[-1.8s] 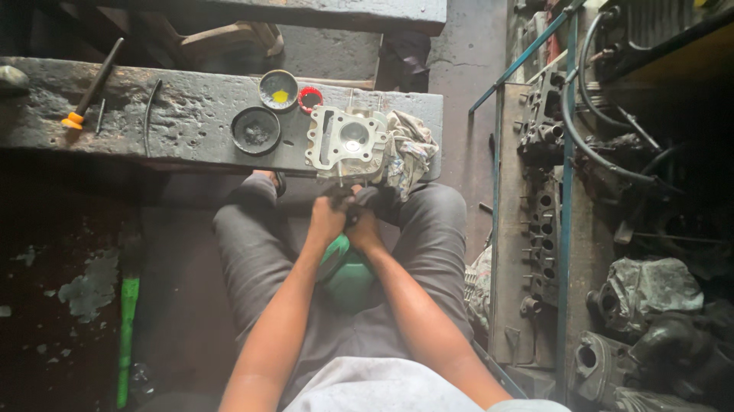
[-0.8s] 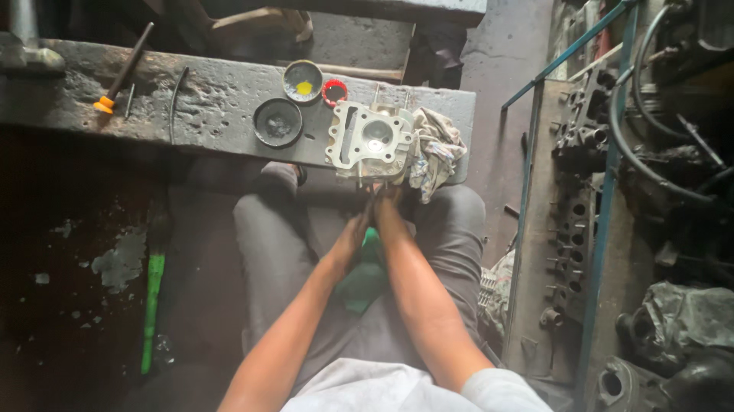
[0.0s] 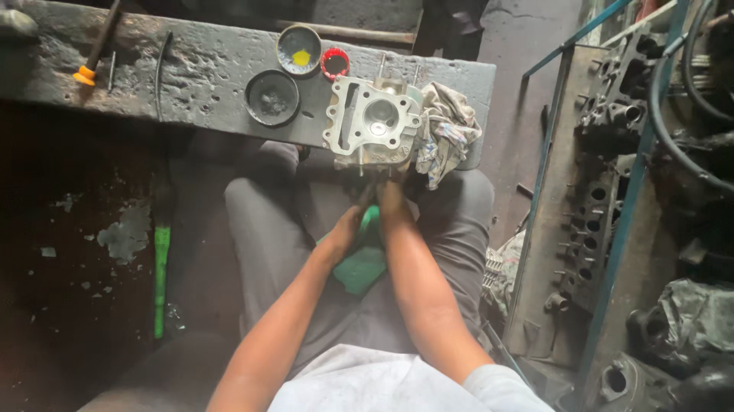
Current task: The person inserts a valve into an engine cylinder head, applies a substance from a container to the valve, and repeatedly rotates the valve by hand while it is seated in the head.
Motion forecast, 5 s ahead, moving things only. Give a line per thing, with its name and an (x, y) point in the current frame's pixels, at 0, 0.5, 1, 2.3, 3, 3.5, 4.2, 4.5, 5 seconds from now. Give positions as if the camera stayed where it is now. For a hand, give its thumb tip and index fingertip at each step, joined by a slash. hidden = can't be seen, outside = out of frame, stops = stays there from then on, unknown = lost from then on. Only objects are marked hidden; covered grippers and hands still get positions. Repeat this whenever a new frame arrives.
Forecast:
left hand: (363, 209)/(372, 191) (359, 196)/(369, 185) (356, 186)/(364, 186) (362, 197)/(374, 187) (298, 159)/(283, 148) (328, 92)/(309, 53) (321, 92)/(306, 71) (312, 136)/(321, 103) (377, 188)/(369, 140)
right hand: (403, 146)/(402, 143) (389, 157)/(389, 155) (358, 184)/(357, 184) (377, 173)/(377, 169) (383, 167)/(388, 159) (408, 194)/(403, 191) (375, 196)/(379, 176) (367, 193)/(367, 181) (371, 192)/(373, 188)

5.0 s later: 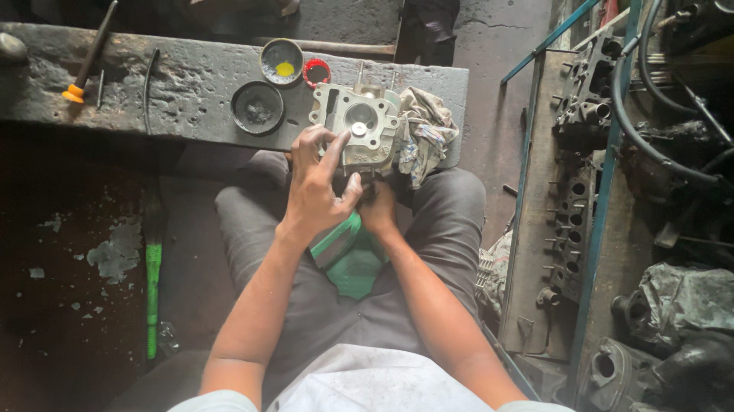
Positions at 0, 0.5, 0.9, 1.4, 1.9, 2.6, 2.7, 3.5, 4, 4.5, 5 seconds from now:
left hand: (355, 179)/(345, 133) (357, 182)/(350, 130) (353, 182)/(342, 127) (353, 181)/(348, 132) (358, 186)/(356, 124) (422, 152)/(419, 143) (426, 148)/(423, 146) (351, 183)/(349, 181) (353, 198)/(341, 176) (342, 196)/(354, 191) (340, 182)/(349, 195)
right hand: (356, 192)/(358, 188) (349, 192)/(346, 184) (349, 194)/(354, 183) (350, 192)/(352, 178) (349, 191)/(346, 183) (336, 199)/(352, 197) (339, 195)/(358, 186) (341, 205)/(346, 189) (373, 176)/(367, 179) (365, 165)/(362, 167) (341, 187)/(346, 185)

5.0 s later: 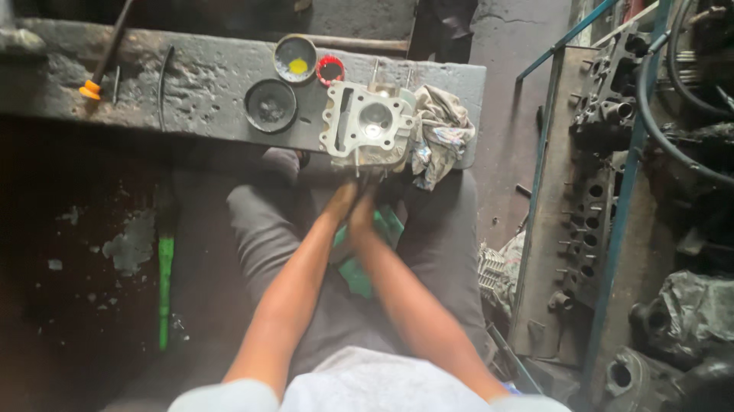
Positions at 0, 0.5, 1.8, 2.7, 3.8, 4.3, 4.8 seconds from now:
right hand: (354, 185)/(359, 183) (344, 199)/(347, 194) (347, 182)/(345, 175) (369, 175)/(368, 170) (349, 197)/(348, 188) (333, 207)/(333, 197) (350, 189)/(351, 179)

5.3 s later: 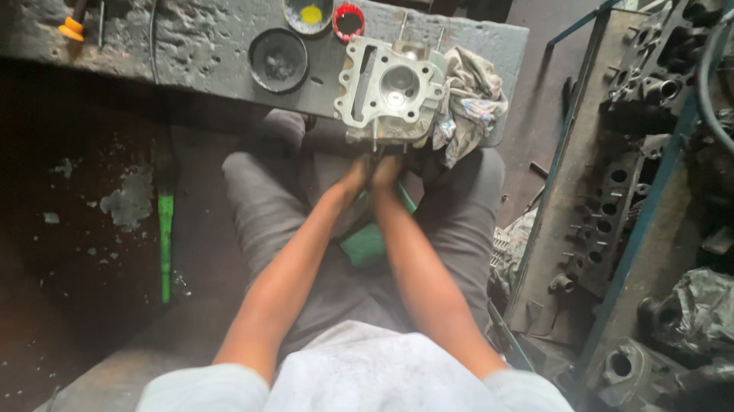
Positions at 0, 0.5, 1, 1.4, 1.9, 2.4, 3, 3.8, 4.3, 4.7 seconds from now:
left hand: (368, 163)/(373, 157) (365, 166)/(372, 163) (307, 100)/(286, 82) (326, 55)/(314, 30) (323, 59)/(316, 43) (326, 59)/(312, 28) (331, 101)/(341, 47) (388, 117)/(392, 66) (388, 161)/(398, 108) (393, 164)/(400, 109)
right hand: (378, 150)/(381, 139) (377, 150)/(381, 139) (399, 158)/(404, 149) (412, 179)/(414, 165) (402, 170)/(405, 158) (389, 170)/(390, 156) (387, 167)/(386, 163) (391, 172)/(385, 161) (380, 170)/(389, 165) (383, 170)/(386, 165)

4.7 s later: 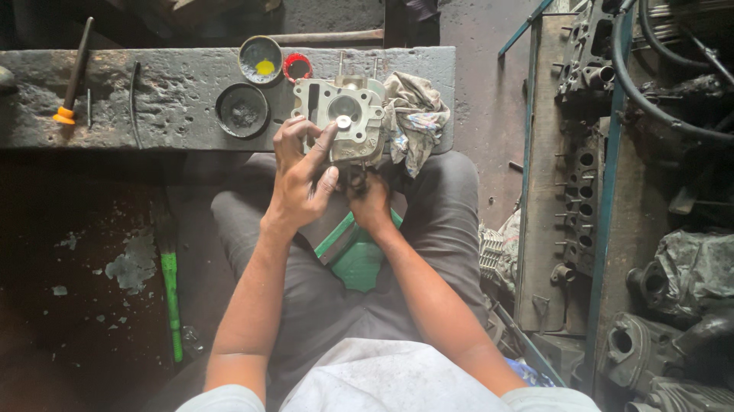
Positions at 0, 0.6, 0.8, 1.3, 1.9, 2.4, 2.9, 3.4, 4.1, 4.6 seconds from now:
silver engine valve: (343, 121) (343, 126) (342, 120) (342, 125) (337, 122) (342, 123) (352, 115) (354, 120) (356, 123) (363, 120)
left hand: (339, 174)/(334, 125) (331, 171)/(330, 130) (335, 169)/(330, 128) (351, 158)/(308, 98) (424, 138)/(415, 125) (382, 208)/(363, 195) (352, 185)/(338, 180) (361, 190)/(359, 179) (352, 203)/(362, 192) (354, 193)/(365, 184)
right hand: (349, 185)/(352, 181) (344, 190)/(349, 186) (340, 190)/(340, 187) (349, 189)/(345, 178) (333, 194)/(350, 184) (350, 196)/(352, 184) (350, 202)/(349, 195) (348, 167)/(347, 170) (366, 154)/(371, 153) (366, 154)/(373, 150)

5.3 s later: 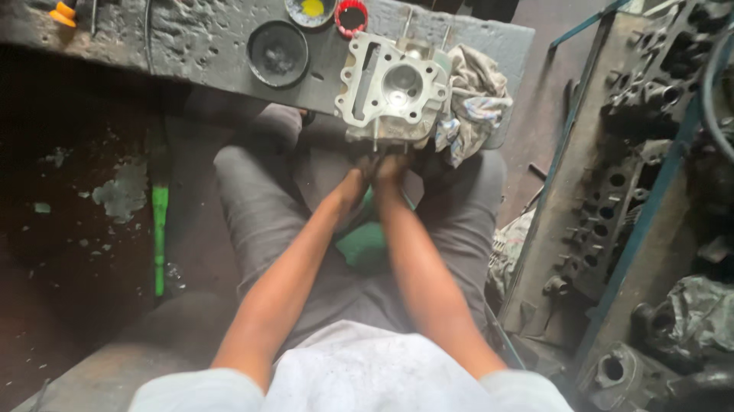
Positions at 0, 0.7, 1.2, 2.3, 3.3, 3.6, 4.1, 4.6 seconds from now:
silver engine valve: (398, 98) (392, 100) (385, 98) (384, 100) (383, 111) (396, 94) (388, 94) (389, 94)
left hand: (370, 169)/(383, 169) (370, 151)/(374, 154) (359, 153)/(365, 159) (371, 176)/(380, 169) (362, 162)/(368, 164) (369, 186)/(379, 186) (439, 137)/(385, 54) (450, 143)/(403, 60)
right hand: (383, 145)/(396, 136) (354, 167)/(362, 154) (357, 168)/(364, 156) (388, 140)/(397, 128) (382, 147)/(393, 135) (389, 142)/(401, 130) (398, 165)/(394, 153) (398, 167)/(399, 145)

